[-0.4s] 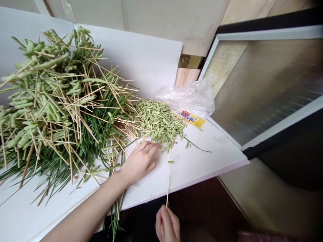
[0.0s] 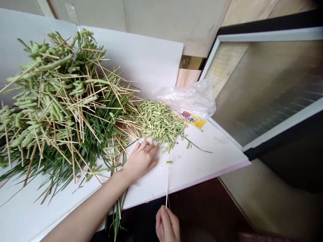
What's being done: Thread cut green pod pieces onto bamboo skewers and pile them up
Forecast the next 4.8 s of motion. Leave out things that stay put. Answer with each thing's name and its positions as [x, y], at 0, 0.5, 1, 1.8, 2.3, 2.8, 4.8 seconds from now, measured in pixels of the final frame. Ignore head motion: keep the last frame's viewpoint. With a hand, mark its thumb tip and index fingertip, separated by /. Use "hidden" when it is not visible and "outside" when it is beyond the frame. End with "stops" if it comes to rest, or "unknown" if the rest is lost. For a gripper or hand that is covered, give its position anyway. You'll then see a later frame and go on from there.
cut green pod piece: hidden hidden hidden hidden hidden [159, 158] [157, 151]
left hand: [158, 159]/[160, 149] [156, 156]/[156, 152] [155, 154]/[155, 154] [154, 151]/[153, 150] [154, 154]/[155, 153] [152, 160]/[155, 159] [152, 154]/[154, 153]

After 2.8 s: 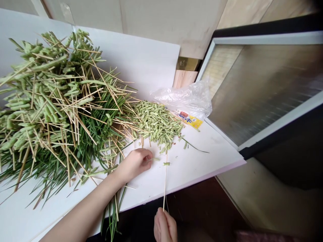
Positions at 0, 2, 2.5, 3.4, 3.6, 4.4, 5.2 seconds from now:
bamboo skewer: [166, 181] hidden hidden [157, 181] stops
cut green pod piece: [167, 163] hidden hidden [154, 164] stops
cut green pod piece: [156, 159] [154, 152] [154, 151] [151, 149] stops
left hand: [149, 162]/[153, 160] [149, 155]/[152, 154] [149, 155]/[151, 154] [146, 154]/[149, 151] [146, 154]/[148, 152] stops

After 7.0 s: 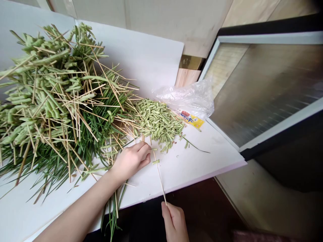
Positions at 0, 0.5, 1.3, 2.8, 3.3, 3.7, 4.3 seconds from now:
bamboo skewer: [160, 177] [161, 177] [160, 178] [160, 180] [165, 178] [172, 174] [170, 175]
cut green pod piece: [156, 161] [157, 161] [157, 162] [156, 166] [165, 178] [171, 176] [170, 176]
cut green pod piece: [153, 149] [153, 150] [154, 151] [155, 163] [164, 175] [171, 172] [169, 173]
left hand: [147, 153]/[149, 153] [149, 153]/[150, 149] [148, 153]/[151, 151] [160, 163]/[154, 164] [165, 173]/[163, 173] [163, 163]/[166, 149] [164, 167]/[167, 152]

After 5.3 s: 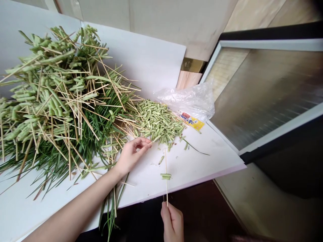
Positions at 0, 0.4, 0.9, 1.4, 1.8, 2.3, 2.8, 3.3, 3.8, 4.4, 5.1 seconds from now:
bamboo skewer: [167, 177] [161, 178] [160, 178] [160, 177] [159, 178] [159, 178] [160, 178] [161, 178] [165, 177] stops
cut green pod piece: [166, 178] [161, 179] [160, 179] [159, 179] [159, 179] [159, 179] [159, 179] [160, 180] [164, 178] [168, 177] [165, 177]
cut green pod piece: [166, 175] [160, 176] [159, 176] [159, 175] [158, 176] [159, 176] [159, 176] [160, 176] [164, 175] [168, 174] [165, 173]
cut green pod piece: [156, 139] [156, 142] [157, 147] [154, 147] [153, 148] [154, 148] [154, 149] [157, 153] [163, 171] [167, 170] [164, 170]
left hand: [151, 145]/[151, 144] [151, 146]/[151, 146] [151, 149]/[152, 148] [152, 149]/[152, 147] [152, 149]/[152, 148] [152, 149]/[152, 148] [153, 152]/[153, 153] [154, 157]/[156, 157] [158, 174]/[162, 173] [157, 167]/[161, 166] [152, 162]/[157, 159]

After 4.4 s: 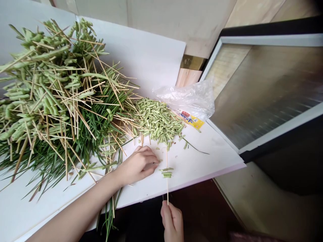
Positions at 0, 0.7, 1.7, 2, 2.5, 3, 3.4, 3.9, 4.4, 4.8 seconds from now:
bamboo skewer: [168, 176] [165, 176] [163, 177] [158, 178] stops
cut green pod piece: [168, 176] [165, 176] [162, 177] [158, 179] stops
cut green pod piece: [167, 173] [164, 173] [162, 174] [157, 176] stops
cut green pod piece: [167, 169] [163, 170] [161, 170] [156, 173] stops
cut green pod piece: [160, 159] [156, 159] [154, 149] [152, 146] [153, 149] [153, 148] [153, 148] [152, 146] [152, 149] [154, 150]
left hand: [156, 167]/[160, 166] [151, 162]/[156, 159] [150, 153]/[152, 150] [149, 149]/[150, 148] [150, 151]/[152, 149] [149, 151]/[151, 149] [150, 151]/[152, 150] [149, 150]/[152, 151] [150, 151]/[152, 151] [150, 153]/[152, 153]
right hand: [164, 199]/[170, 219] [163, 200]/[167, 219] [162, 201]/[166, 220] [159, 203]/[165, 222] [158, 204]/[163, 225] [158, 204]/[163, 225] [159, 203]/[163, 224] [159, 204]/[163, 224] [160, 203]/[163, 223] [160, 202]/[165, 222]

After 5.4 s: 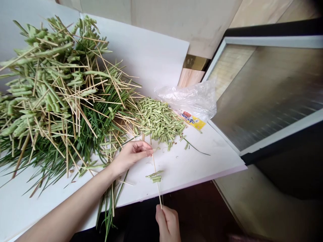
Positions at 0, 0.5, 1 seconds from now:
cut green pod piece: [152, 151] [152, 151] [160, 172]
left hand: [155, 152]/[152, 151] [155, 152]/[151, 152] [164, 173]/[156, 172]

